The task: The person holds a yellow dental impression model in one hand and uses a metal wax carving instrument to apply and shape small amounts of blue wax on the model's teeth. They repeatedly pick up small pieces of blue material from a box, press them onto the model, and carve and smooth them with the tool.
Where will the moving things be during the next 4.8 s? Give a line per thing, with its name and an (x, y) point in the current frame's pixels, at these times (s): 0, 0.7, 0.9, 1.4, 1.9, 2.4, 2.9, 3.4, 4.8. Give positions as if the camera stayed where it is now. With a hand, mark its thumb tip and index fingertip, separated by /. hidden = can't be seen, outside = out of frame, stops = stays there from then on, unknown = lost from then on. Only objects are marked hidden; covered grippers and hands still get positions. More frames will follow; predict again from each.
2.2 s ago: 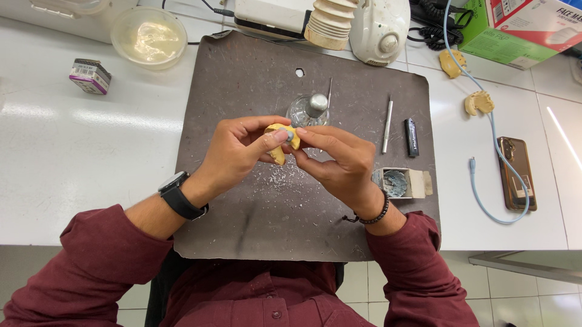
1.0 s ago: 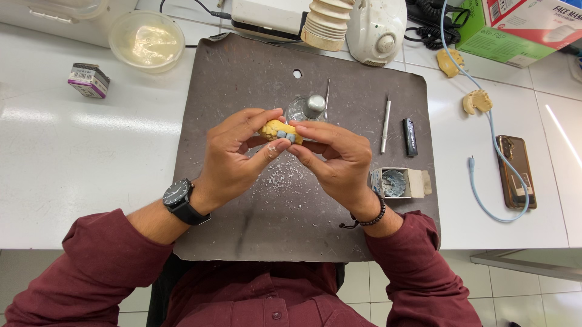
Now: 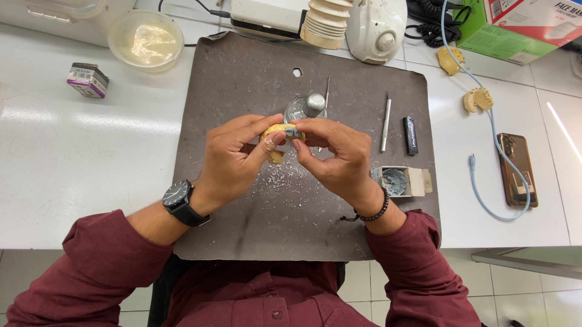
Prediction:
metal wax carving instrument: (326, 111) (326, 111) (326, 111) (326, 111) (326, 111) (326, 111) (326, 115) (369, 93) (369, 171)
small blue wax crown: (296, 134) (298, 131) (296, 130) (296, 131) (305, 124) (321, 124) (337, 124) (353, 124) (353, 124)
right hand: (295, 140)/(297, 122) (295, 140)/(304, 111) (295, 140)/(301, 117) (293, 138)/(296, 121) (306, 131)/(311, 112) (355, 119)/(357, 115) (324, 141)/(335, 127) (365, 109)/(368, 105) (302, 149)/(313, 144)

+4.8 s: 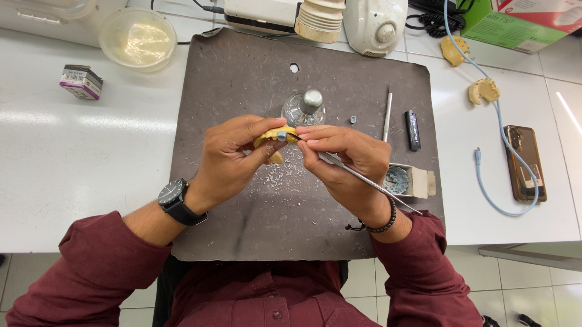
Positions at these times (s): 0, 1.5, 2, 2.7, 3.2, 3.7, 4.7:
yellow dental arch model: (276, 138) (278, 135) (281, 137) (285, 120) (284, 109) (282, 111) (285, 143)
metal wax carving instrument: (356, 174) (388, 152) (323, 130) (331, 146) (327, 135) (323, 132) (324, 165)
left hand: (281, 144)/(286, 120) (283, 154)/(290, 117) (286, 170)/(294, 118) (254, 103)/(252, 113) (258, 105)/(253, 103) (264, 102)/(285, 87) (272, 153)/(296, 128)
right hand: (300, 147)/(310, 141) (379, 126)/(335, 111) (298, 146)/(299, 117) (295, 120)/(299, 94) (293, 109)/(298, 85) (291, 110)/(295, 85) (290, 148)/(300, 118)

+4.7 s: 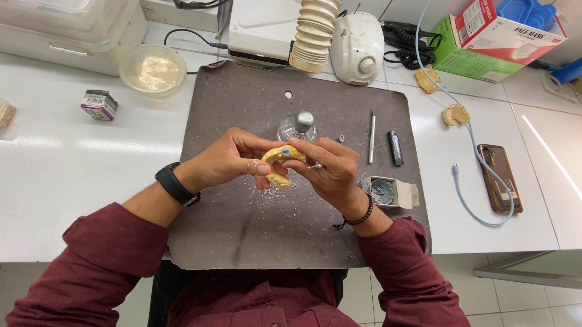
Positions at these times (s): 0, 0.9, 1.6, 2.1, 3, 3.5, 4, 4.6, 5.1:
yellow dental arch model: (280, 160) (280, 152) (265, 144) (264, 150) (263, 149) (273, 161) (266, 149) (263, 148) (285, 235)
metal wax carving instrument: (316, 166) (380, 156) (345, 155) (338, 174) (336, 175) (336, 162) (352, 163) (324, 178) (352, 242)
left hand: (268, 169)/(290, 147) (267, 152)/(284, 138) (288, 169)/(280, 139) (287, 165)/(276, 143) (288, 165)/(274, 143) (278, 159)/(279, 150) (282, 160)/(274, 141) (286, 170)/(265, 136) (272, 148)/(268, 142)
right hand: (285, 165)/(293, 138) (376, 141)/(333, 139) (305, 148)/(306, 141) (296, 158)/(305, 160) (293, 159)/(301, 162) (307, 147)/(290, 139) (330, 146)/(302, 126) (277, 171)/(276, 148) (303, 233)/(304, 209)

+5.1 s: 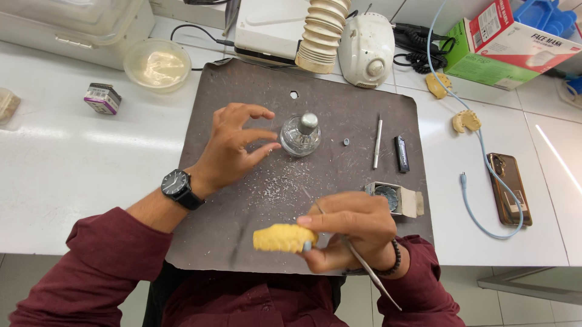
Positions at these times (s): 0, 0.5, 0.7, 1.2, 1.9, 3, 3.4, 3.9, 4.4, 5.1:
yellow dental arch model: (284, 239) (281, 221) (281, 168) (281, 159) (273, 154) (273, 157) (273, 156) (280, 148) (282, 149) (280, 153)
metal wax carving instrument: (353, 250) (347, 238) (339, 198) (373, 161) (347, 170) (331, 186) (329, 187) (374, 165) (378, 165) (344, 181)
left hand: (276, 149)/(272, 142) (267, 149)/(282, 142) (280, 182)/(293, 147) (285, 165)/(291, 142) (280, 156)/(283, 143) (284, 161)/(287, 145) (284, 163)/(287, 146) (292, 179)/(293, 129) (292, 179)/(294, 132) (287, 174)/(294, 136)
right hand: (303, 238)/(304, 214) (297, 227)/(299, 203) (291, 175)/(294, 161) (339, 144)/(330, 120) (304, 155)/(310, 146) (291, 161)/(302, 161) (292, 162)/(304, 163) (343, 134)/(332, 125) (358, 144)/(332, 143) (303, 159)/(309, 154)

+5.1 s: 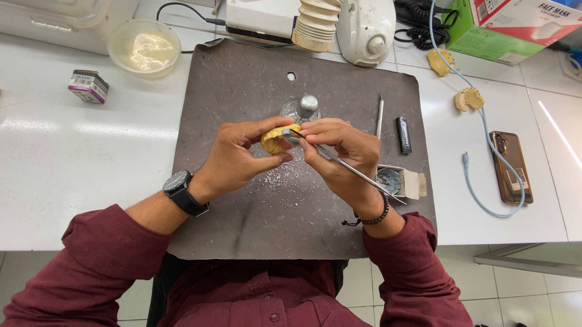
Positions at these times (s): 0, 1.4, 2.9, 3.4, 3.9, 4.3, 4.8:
metal wax carving instrument: (346, 165) (348, 160) (348, 155) stops
left hand: (286, 160)/(293, 120) (284, 151)/(289, 136) stops

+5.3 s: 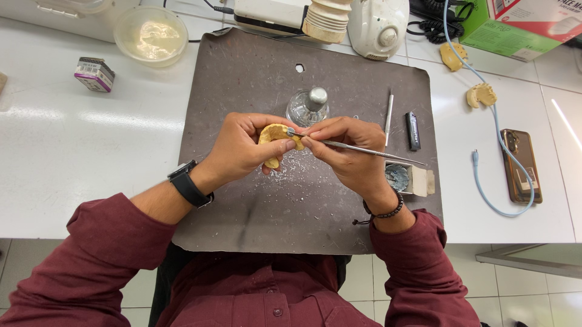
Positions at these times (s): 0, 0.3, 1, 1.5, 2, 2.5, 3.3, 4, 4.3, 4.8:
yellow dental arch model: (277, 138) (278, 138) (279, 138) (279, 138) (279, 137) (284, 122) (286, 125) (279, 135) (279, 140) (278, 141)
metal wax carving instrument: (356, 149) (357, 149) (361, 149) (359, 150) (369, 141) (405, 131) (374, 129) (359, 150) (355, 154) (352, 154)
left hand: (291, 143)/(300, 133) (290, 142)/(299, 132) (293, 144)/(301, 133) (291, 144)/(300, 133) (291, 143)/(298, 132) (287, 133)/(295, 125) (288, 146)/(299, 119) (302, 156)/(296, 132) (301, 164)/(296, 144) (299, 163)/(294, 143)
right hand: (308, 140)/(314, 135) (309, 139)/(314, 134) (313, 139)/(320, 134) (309, 141)/(315, 137) (322, 130)/(330, 128) (356, 120)/(347, 114) (336, 118)/(331, 106) (308, 135)/(316, 129) (305, 140)/(312, 138) (304, 141)/(312, 142)

